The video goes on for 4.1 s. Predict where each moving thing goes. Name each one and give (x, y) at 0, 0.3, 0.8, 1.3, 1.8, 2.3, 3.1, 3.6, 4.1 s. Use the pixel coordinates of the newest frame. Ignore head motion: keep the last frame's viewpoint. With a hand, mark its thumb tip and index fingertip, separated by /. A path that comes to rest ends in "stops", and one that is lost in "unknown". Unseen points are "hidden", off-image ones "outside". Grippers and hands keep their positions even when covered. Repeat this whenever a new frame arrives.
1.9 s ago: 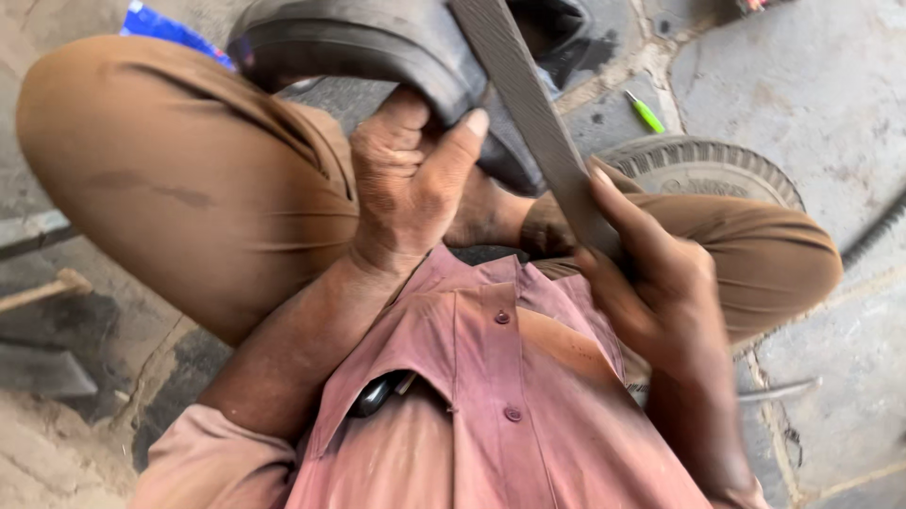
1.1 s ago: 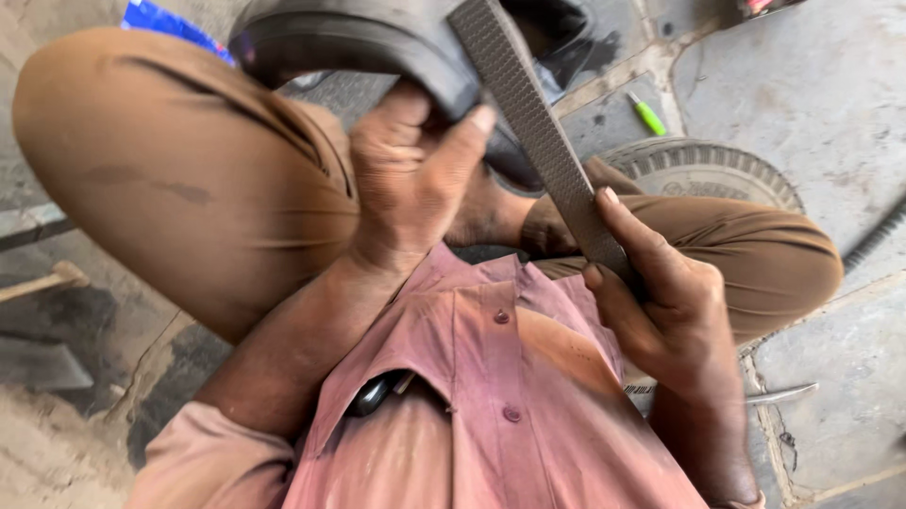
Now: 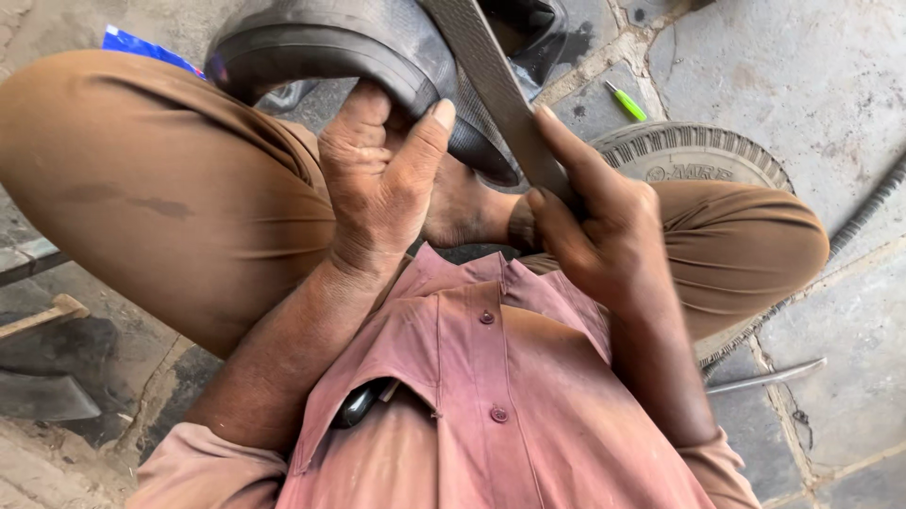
black rubber inner tube: (361, 49) (355, 55) (369, 57) (366, 55) (377, 49) (362, 48) (384, 57) (469, 27) hidden
flat metal rasp file: (495, 88) (490, 114) (493, 98) (490, 89) (504, 88) (512, 97) (642, 70) (701, 81) (681, 80)
left hand: (449, 115)/(445, 100) (458, 118)/(457, 111) (456, 120)/(454, 107) (442, 114)/(439, 104) (450, 114)/(442, 106) (443, 109)/(437, 102) (419, 115)/(419, 94) outside unknown
right hand: (548, 211)/(560, 130) (553, 223)/(564, 155) (544, 207)/(556, 135) (543, 206)/(550, 132) (555, 206)/(564, 127) (552, 207)/(560, 123) (642, 96)/(655, 39) (687, 87)/(716, 39) (669, 74)/(691, 29)

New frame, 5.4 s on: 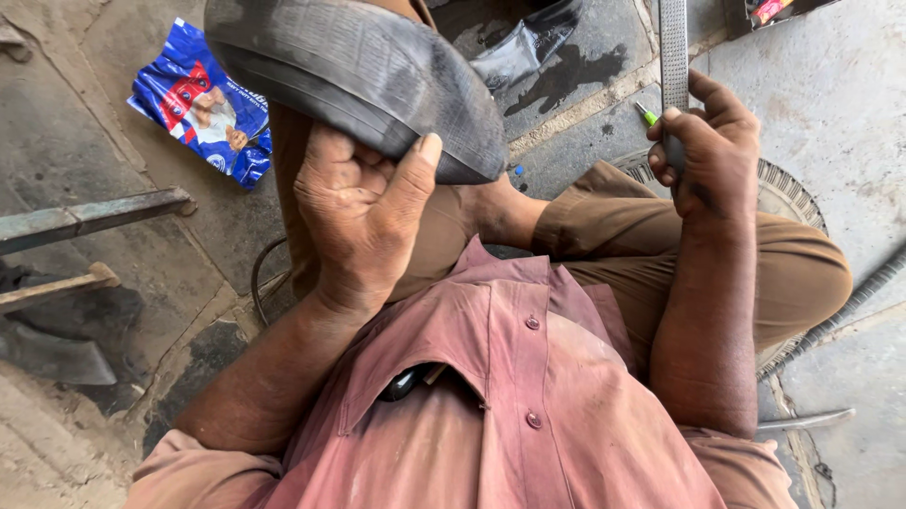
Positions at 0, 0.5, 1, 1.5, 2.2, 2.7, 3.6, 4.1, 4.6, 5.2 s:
black rubber inner tube: (361, 78) (364, 50) (356, 36) (357, 39) (349, 53) (344, 56) (359, 63) (364, 62) (363, 61) (354, 55)
flat metal rasp file: (674, 68) (607, 84) (509, 123) (498, 110) (499, 94) (515, 114) (535, 118) (511, 131) (512, 119) (497, 92)
left hand: (430, 145)/(401, 117) (445, 138)/(433, 119) (455, 112)/(445, 98) (449, 104)/(439, 88) (443, 110)/(435, 111) (436, 110)/(428, 94) (435, 118)/(429, 122) (440, 118)/(438, 128) (444, 111)/(438, 126) (442, 107)/(432, 106)
right hand: (673, 112)/(682, 70) (608, 193)/(614, 117) (568, 226)/(581, 155) (567, 229)/(574, 157) (554, 213)/(562, 135) (571, 238)/(577, 167) (575, 243)/(584, 170) (561, 242)/(568, 168) (562, 232)/(574, 164) (551, 205)/(563, 133)

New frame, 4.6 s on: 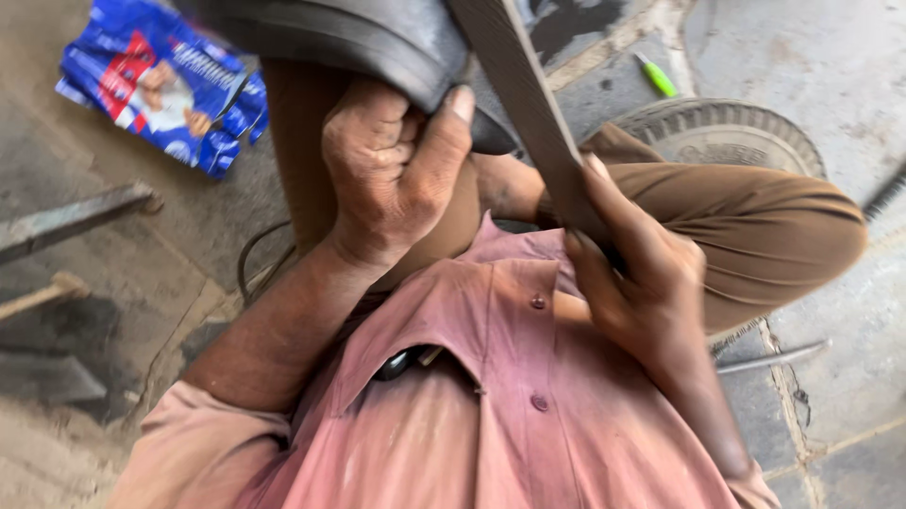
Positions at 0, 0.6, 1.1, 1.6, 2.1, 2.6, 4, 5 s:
black rubber inner tube: (361, 35) (351, 29) (341, 25) (334, 27) (338, 21) (350, 22) (380, 21) (389, 13)
flat metal rasp file: (528, 102) (515, 73) (529, 77) (544, 101) (539, 113) (537, 110) (549, 102) (553, 78)
left hand: (455, 96)/(448, 113) (454, 91)/(442, 90) (451, 91)/(437, 90) (458, 88)/(439, 70) (460, 86)/(440, 72) (465, 91)/(453, 70) (494, 89)/(478, 79) (492, 92)/(479, 79)
right hand: (578, 226)/(598, 154) (571, 200)/(591, 123) (589, 209)/(609, 139) (596, 221)/(612, 144) (598, 225)/(613, 147) (595, 232)/(610, 156) (602, 224)/(625, 151) (592, 207)/(620, 134)

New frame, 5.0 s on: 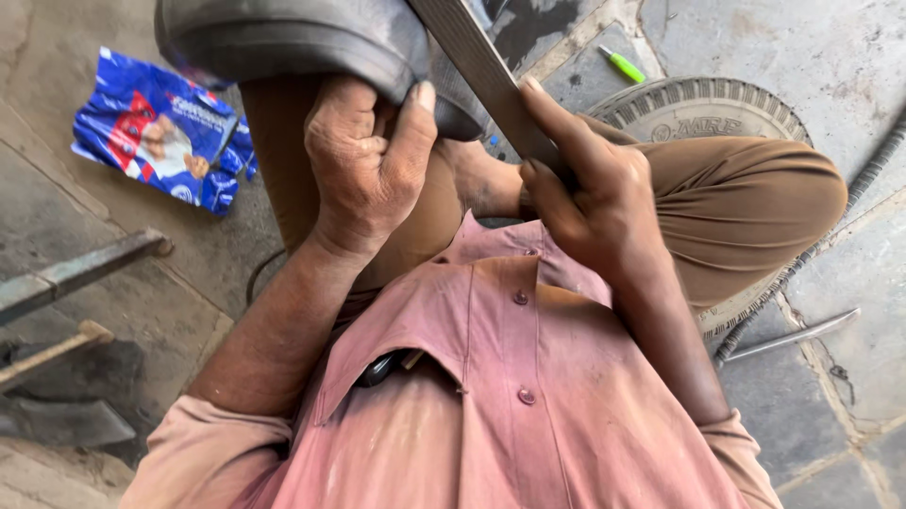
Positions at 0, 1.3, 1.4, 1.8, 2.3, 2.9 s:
black rubber inner tube: (319, 37) (319, 33) (327, 33) (373, 35) (492, 106) (467, 72)
flat metal rasp file: (484, 73) (487, 78) (489, 65) (491, 51) (840, 213) (785, 240)
left hand: (426, 93)/(413, 83) (438, 98)/(422, 89) (436, 96)/(418, 87) (417, 107)/(407, 97) (577, 44)/(563, 33) (491, 65)/(467, 70)
right hand: (546, 187)/(554, 113) (537, 185)/(549, 108) (535, 174)/(548, 95) (547, 166)/(563, 95) (819, 233)/(834, 218) (741, 261)/(758, 256)

